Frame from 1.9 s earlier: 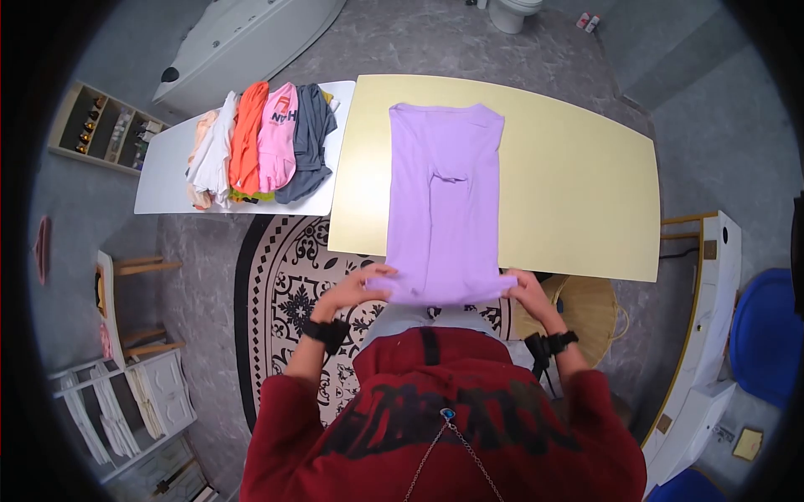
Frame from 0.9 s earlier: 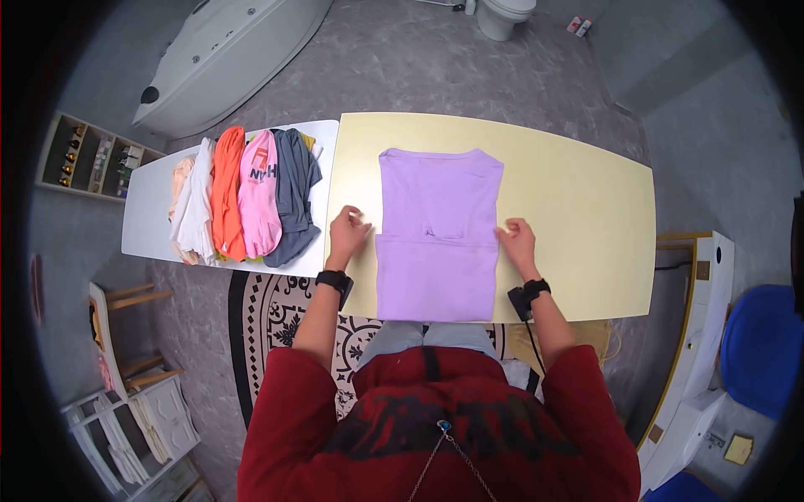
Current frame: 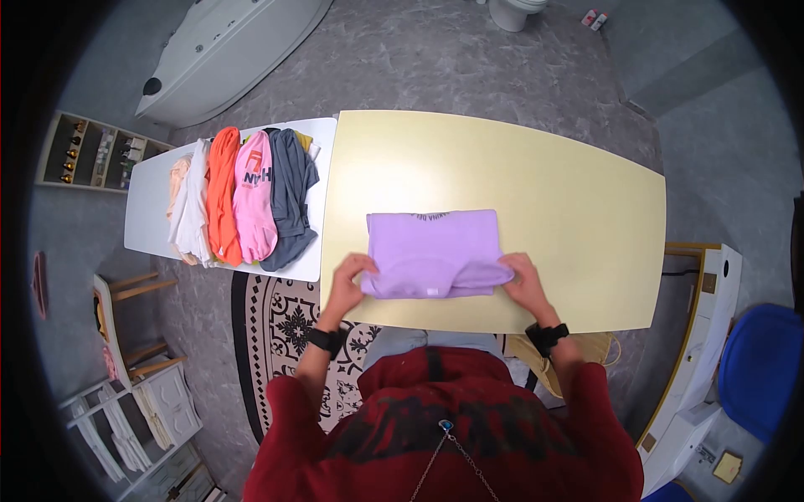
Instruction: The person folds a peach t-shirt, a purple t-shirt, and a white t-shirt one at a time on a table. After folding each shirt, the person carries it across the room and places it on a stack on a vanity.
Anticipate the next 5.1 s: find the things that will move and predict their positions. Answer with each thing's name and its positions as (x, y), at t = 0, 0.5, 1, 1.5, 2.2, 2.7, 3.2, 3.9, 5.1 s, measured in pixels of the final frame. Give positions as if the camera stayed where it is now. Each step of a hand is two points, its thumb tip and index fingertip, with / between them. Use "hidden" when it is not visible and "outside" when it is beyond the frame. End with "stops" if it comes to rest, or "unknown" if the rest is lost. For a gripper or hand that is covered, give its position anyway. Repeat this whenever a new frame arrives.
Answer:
purple t-shirt: (433, 254) (434, 265) (439, 252) (480, 237) (466, 282) (457, 433) outside outside outside
left hand: (372, 282)/(378, 277) (375, 236)/(370, 224) (377, 230)/(371, 233) (418, 300)/(415, 300) (434, 291)/(438, 285) (458, 443)/(461, 436) outside outside outside
right hand: (502, 277)/(499, 267) (492, 253)/(493, 238) (489, 206)/(496, 202) (426, 256)/(413, 246) (503, 309)/(506, 301) (463, 467)/(462, 458) outside outside outside

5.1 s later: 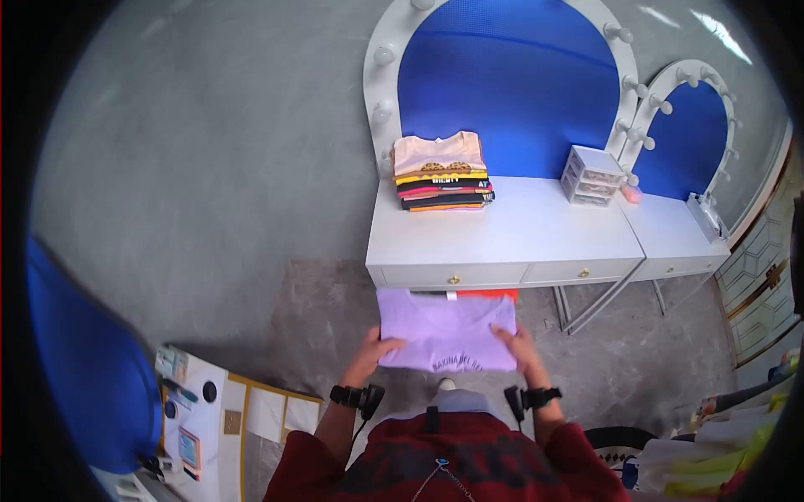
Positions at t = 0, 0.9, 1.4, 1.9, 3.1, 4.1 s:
purple t-shirt: (447, 333) (436, 169) (438, 160) (440, 156) hidden hidden
left hand: (402, 342)/(402, 335) (399, 150)/(385, 140) (434, 159)/(434, 145) (443, 379)/(449, 378) outside unknown
right hand: (494, 328)/(492, 322) (474, 147)/(481, 139) (459, 154)/(464, 146) (423, 441)/(430, 440) outside unknown

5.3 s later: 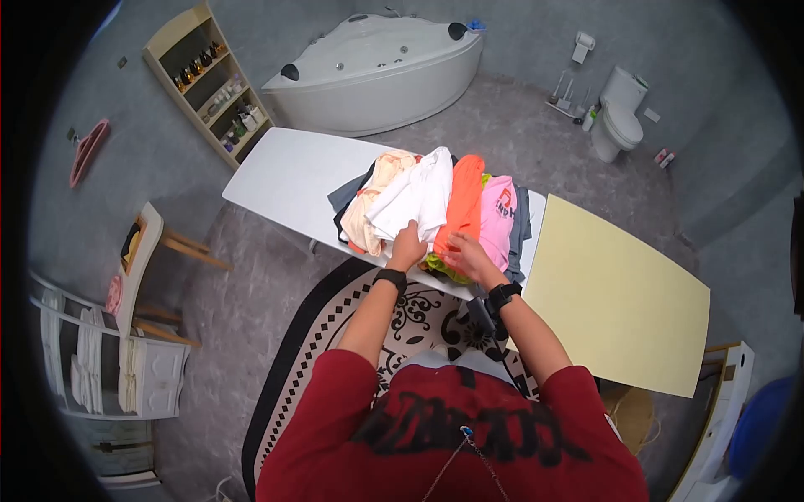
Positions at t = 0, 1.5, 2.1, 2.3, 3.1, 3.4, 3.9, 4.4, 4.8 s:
white t-shirt: (417, 196) (625, 317) (611, 306) (614, 304) (610, 288) (615, 288) (606, 287) (608, 282) (611, 280)
left hand: (425, 244)/(414, 223) (599, 257)/(594, 255) (579, 256)/(572, 241) (583, 279)/(570, 258) (575, 241)/(576, 227) (583, 295)/(592, 263) (574, 278)/(585, 245) (574, 273)/(584, 237) (570, 276)/(586, 238)
right hand: (451, 235)/(451, 231) (677, 305)/(672, 305) (663, 309)/(659, 309) (655, 311)/(665, 304) (656, 274)/(660, 268) (655, 300)/(660, 290) (643, 298)/(645, 300) (666, 272)/(670, 274) (665, 292)/(667, 283)

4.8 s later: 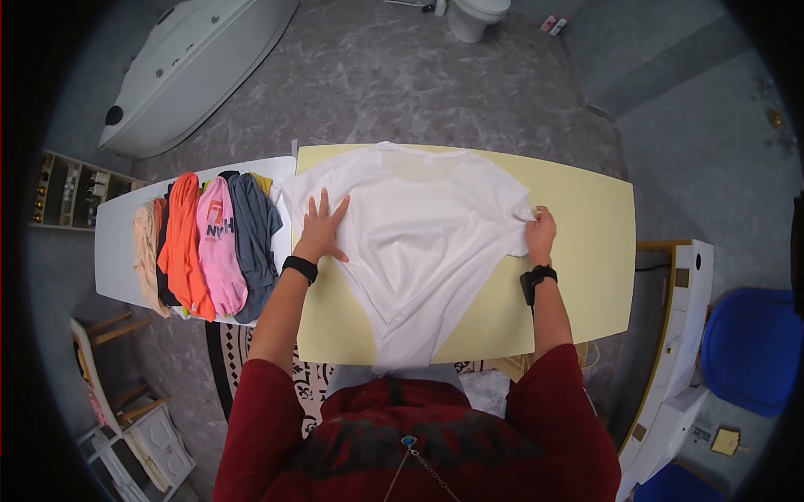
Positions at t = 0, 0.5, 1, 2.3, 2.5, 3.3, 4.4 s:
white t-shirt: (417, 238) (422, 243) (418, 239) (412, 259) stops
left hand: (340, 261)/(348, 198) (354, 272)/(347, 223) unknown
right hand: (535, 222)/(537, 208) (509, 236)/(529, 220) (476, 244)/(515, 210) (511, 324)/(513, 328) (508, 325)/(512, 329) (464, 313)/(485, 260) unknown

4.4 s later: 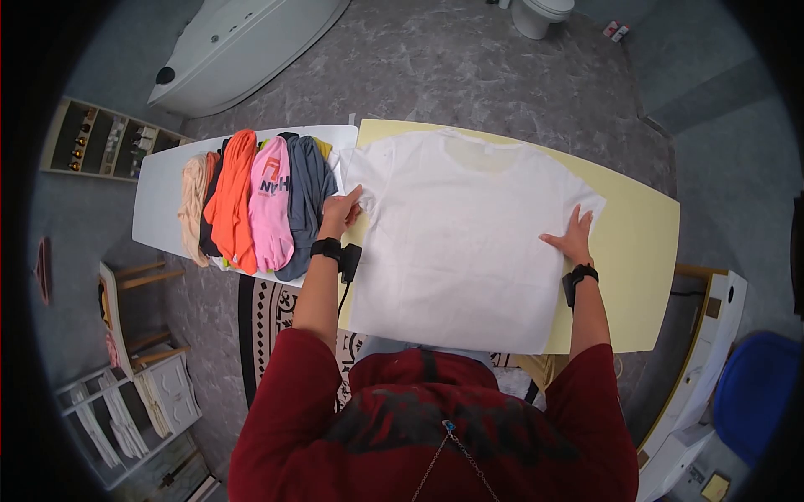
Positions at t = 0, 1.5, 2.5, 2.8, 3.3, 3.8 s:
white t-shirt: (462, 241) (482, 241) (476, 244) (480, 248) (485, 263) (477, 260)
left hand: (357, 189)/(349, 202) (394, 313)/(392, 293) (382, 323)/(378, 305) (390, 355)/(390, 339) (437, 364)/(430, 355) (408, 359)/(403, 353)

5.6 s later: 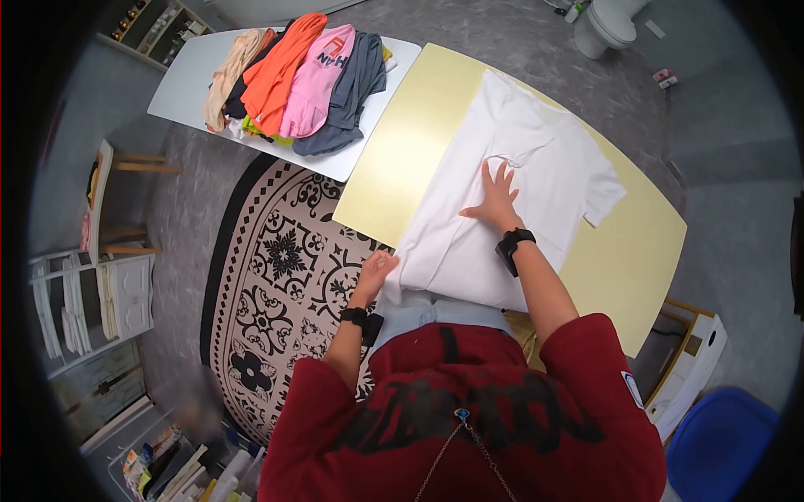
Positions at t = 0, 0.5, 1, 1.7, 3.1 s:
white t-shirt: (505, 195) (505, 194) (514, 190) (526, 178) (511, 169)
left hand: (397, 261)/(395, 259) (388, 260)/(390, 265) (387, 271)/(381, 268) (511, 145)/(519, 126) (512, 125)/(505, 123)
right hand: (462, 217)/(488, 163) (464, 216)/(489, 162) (466, 218)/(489, 163) (607, 190)/(626, 202) (575, 130)/(582, 131)

